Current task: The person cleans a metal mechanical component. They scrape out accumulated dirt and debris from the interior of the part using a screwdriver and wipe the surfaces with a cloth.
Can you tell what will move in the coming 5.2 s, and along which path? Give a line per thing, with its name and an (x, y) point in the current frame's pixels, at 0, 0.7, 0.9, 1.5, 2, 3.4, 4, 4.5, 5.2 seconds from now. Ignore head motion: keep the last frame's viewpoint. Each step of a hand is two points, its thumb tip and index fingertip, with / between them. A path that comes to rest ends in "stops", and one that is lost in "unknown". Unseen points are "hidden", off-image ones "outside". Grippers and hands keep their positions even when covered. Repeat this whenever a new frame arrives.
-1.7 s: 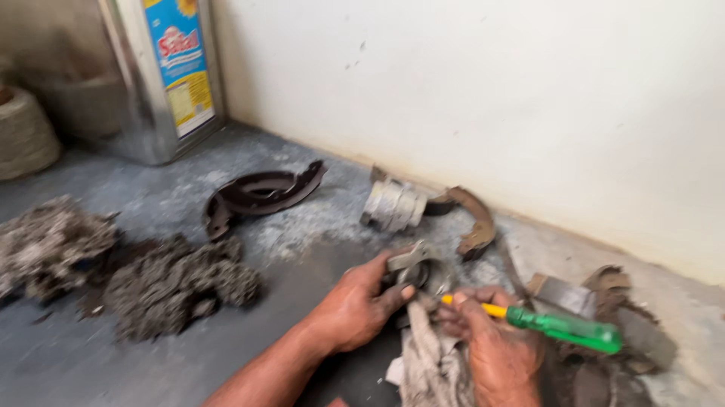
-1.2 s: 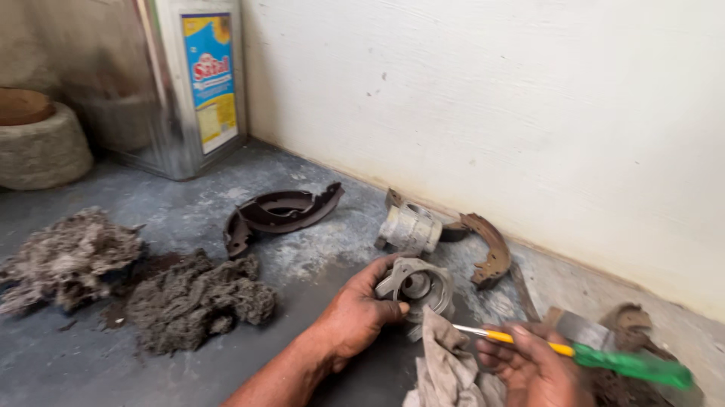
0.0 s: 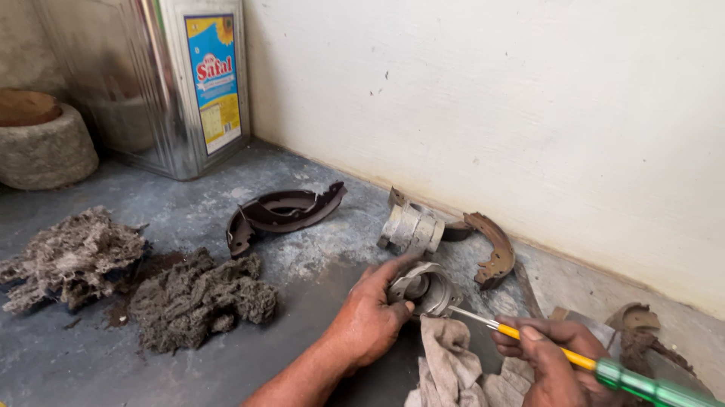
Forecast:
grey metal flanged housing: (423, 291) (429, 296) (429, 298) (430, 294) (435, 294) (444, 297) (447, 301) stops
green and yellow screwdriver: (589, 364) (538, 358) (569, 364) (501, 356) (507, 353) (495, 360) (546, 362) (505, 366) (513, 369)
dirty beige cloth: (455, 369) (455, 369) (455, 369) (436, 370) (433, 373) (433, 380) (442, 385) (431, 387) (434, 385)
left hand: (410, 309)/(414, 255) (404, 322)/(419, 260) (405, 320)/(420, 261) (403, 323)/(419, 261) (419, 315)/(419, 263) (426, 332)/(420, 262) (427, 334)/(418, 262) (428, 333)/(426, 265) (425, 329)/(427, 270)
right hand: (536, 337)/(531, 332) (487, 334)/(478, 323) (502, 331)/(492, 324) (450, 329)/(450, 318) (463, 326)/(467, 320) (459, 332)/(462, 328) (489, 331)/(483, 327) (455, 331)/(455, 334) (470, 335)/(471, 332)

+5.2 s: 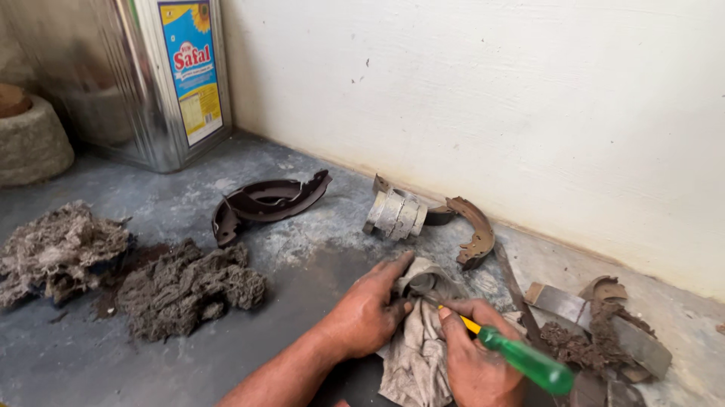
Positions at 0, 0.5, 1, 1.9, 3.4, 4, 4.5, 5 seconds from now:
grey metal flanged housing: (425, 282) (423, 278) (427, 282) (428, 288) (423, 282) (425, 278) (403, 259) (407, 272)
green and yellow screwdriver: (489, 337) (476, 334) (536, 330) (492, 340) (519, 331) (531, 336) (578, 331) (560, 333)
dirty beige cloth: (417, 355) (411, 354) (421, 357) (414, 361) (415, 356) (430, 352) (435, 349) (435, 349)
left hand: (409, 305)/(409, 250) (408, 300)/(405, 246) (407, 308)/(407, 246) (410, 315)/(418, 249) (413, 307)/(417, 247) (411, 297)/(415, 247) (396, 287)/(393, 226) (394, 304)/(401, 240)
right hand: (450, 309)/(451, 305) (441, 304)/(441, 302) (481, 305)/(481, 304) (442, 306)/(440, 305) (462, 311)/(459, 307) (476, 311)/(471, 307) (517, 309)/(511, 308) (507, 312)/(499, 310)

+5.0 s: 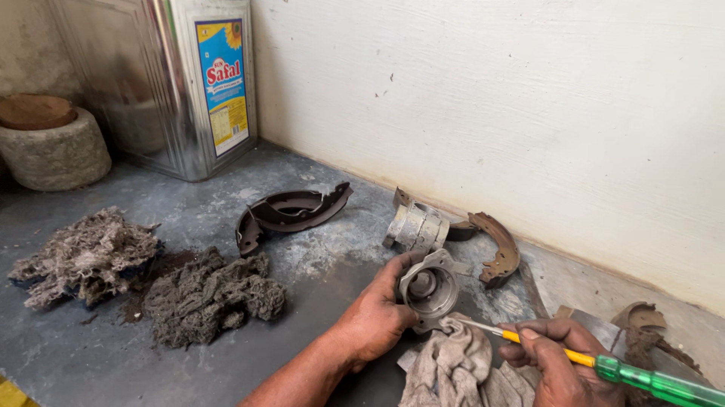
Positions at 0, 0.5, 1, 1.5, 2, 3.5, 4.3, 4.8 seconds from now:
green and yellow screwdriver: (594, 363) (585, 351) (514, 358) (495, 353) (498, 354) (493, 370) (554, 375) (508, 360)
dirty beige cloth: (455, 369) (457, 375) (438, 369) (429, 369) (426, 371) (426, 371) (436, 368) (430, 363)
left hand: (416, 322)/(425, 256) (418, 325)/(428, 261) (418, 326)/(428, 263) (424, 325)/(435, 263) (423, 328)/(432, 267) (436, 296)/(425, 276) (427, 278)/(427, 268) (429, 284)/(428, 267)
right hand: (535, 336)/(526, 334) (520, 329)/(510, 326) (464, 330)/(463, 322) (455, 331)/(457, 322) (454, 330)/(456, 320) (453, 334)/(456, 324) (493, 331)/(487, 325) (460, 328)/(459, 323)

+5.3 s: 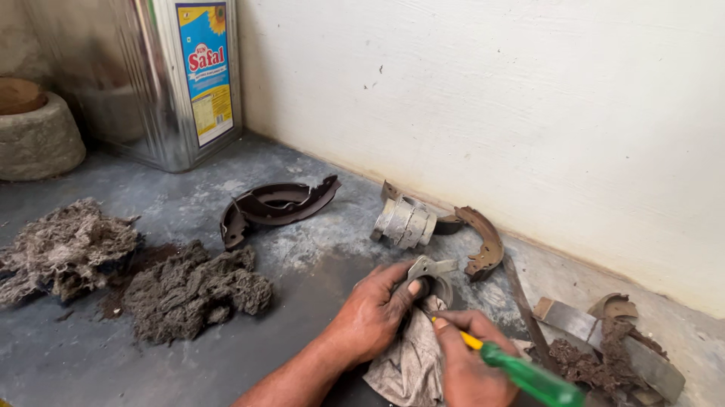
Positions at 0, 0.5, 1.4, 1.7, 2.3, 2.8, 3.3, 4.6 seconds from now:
grey metal flanged housing: (429, 283) (433, 286) (410, 267) (409, 272) (406, 276) (407, 265) (405, 265) (419, 284)
green and yellow screwdriver: (491, 353) (511, 345) (585, 343) (599, 347) (582, 344) (587, 344) (558, 341) (485, 340)
left hand: (419, 284)/(419, 262) (420, 289)/(422, 270) (379, 260)/(385, 242) (376, 258)/(394, 245) (370, 258)/(394, 248) (368, 257)/(385, 246) (367, 257)/(380, 251) (393, 267)/(411, 261)
right hand: (439, 323)/(437, 323) (453, 318)/(454, 314) (539, 320)/(530, 306) (593, 306)/(574, 305) (568, 309)/(550, 309) (559, 307)/(544, 313) (556, 313)/(547, 313) (458, 312)/(466, 304)

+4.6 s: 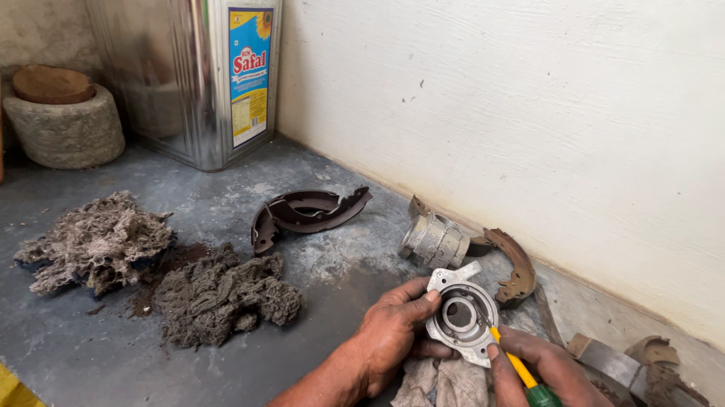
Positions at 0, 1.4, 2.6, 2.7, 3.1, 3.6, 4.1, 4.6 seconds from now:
grey metal flanged housing: (461, 313) (421, 272) (482, 331) (481, 333) (478, 334) (465, 324) (467, 324) (480, 329)
green and yellow screwdriver: (528, 381) (665, 379) (562, 360) (550, 358) (630, 373) outside (629, 387) (576, 364)
dirty beige cloth: (444, 386) (444, 386) (506, 373) (505, 378) (513, 378) (503, 372) (508, 382) (503, 394)
left hand: (436, 292)/(453, 288) (384, 263)/(399, 258) (459, 314)/(467, 298) (460, 316)/(468, 300) (459, 313)/(470, 304) (455, 311)/(468, 301) (454, 311)/(463, 296) (463, 317)/(448, 294)
right hand: (499, 347)/(508, 339) (609, 368)/(608, 346) (526, 349)/(528, 347) (513, 347)/(516, 343) (573, 340)/(569, 333) (723, 369)/(672, 371) (594, 334)/(590, 345) (540, 327)/(534, 346)

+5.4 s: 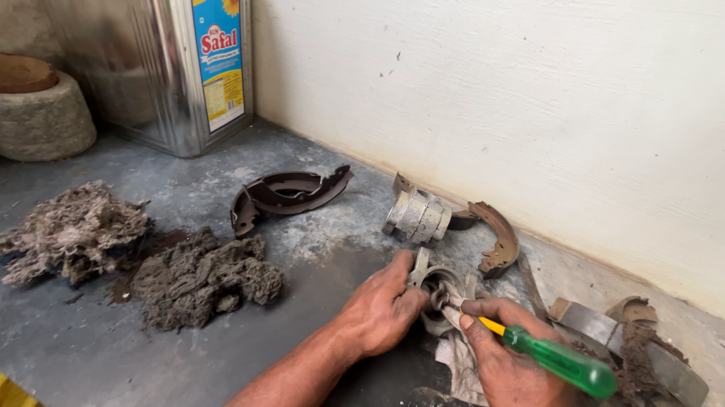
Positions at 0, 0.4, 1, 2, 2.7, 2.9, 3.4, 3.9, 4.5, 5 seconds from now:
grey metal flanged housing: (438, 292) (439, 292) (440, 295) (441, 300) (450, 303) (449, 302) (441, 301) stops
green and yellow screwdriver: (515, 338) (577, 348) (519, 341) (546, 328) (588, 321) (580, 321) (535, 319) (529, 330) (500, 352) (510, 353)
dirty beige cloth: (460, 348) (474, 344) (460, 353) (462, 356) (477, 355) (472, 357) (462, 363) (454, 362) (444, 356) (442, 356)
left hand: (422, 293)/(412, 265) (424, 296)/(411, 263) (425, 301)/(413, 270) (430, 304)/(425, 277) (436, 306)/(433, 272) (440, 299)/(431, 266) (430, 301)/(421, 271) (448, 313)/(445, 282) (446, 301)/(442, 285) (447, 300)/(441, 285)
right hand: (463, 318)/(468, 309) (506, 316)/(507, 306) (469, 313)/(472, 309) (484, 311)/(483, 310) (517, 304)/(517, 304) (518, 305)/(519, 303) (473, 310)/(474, 308) (460, 310)/(466, 317) (449, 323)/(454, 319) (455, 323)/(455, 322)

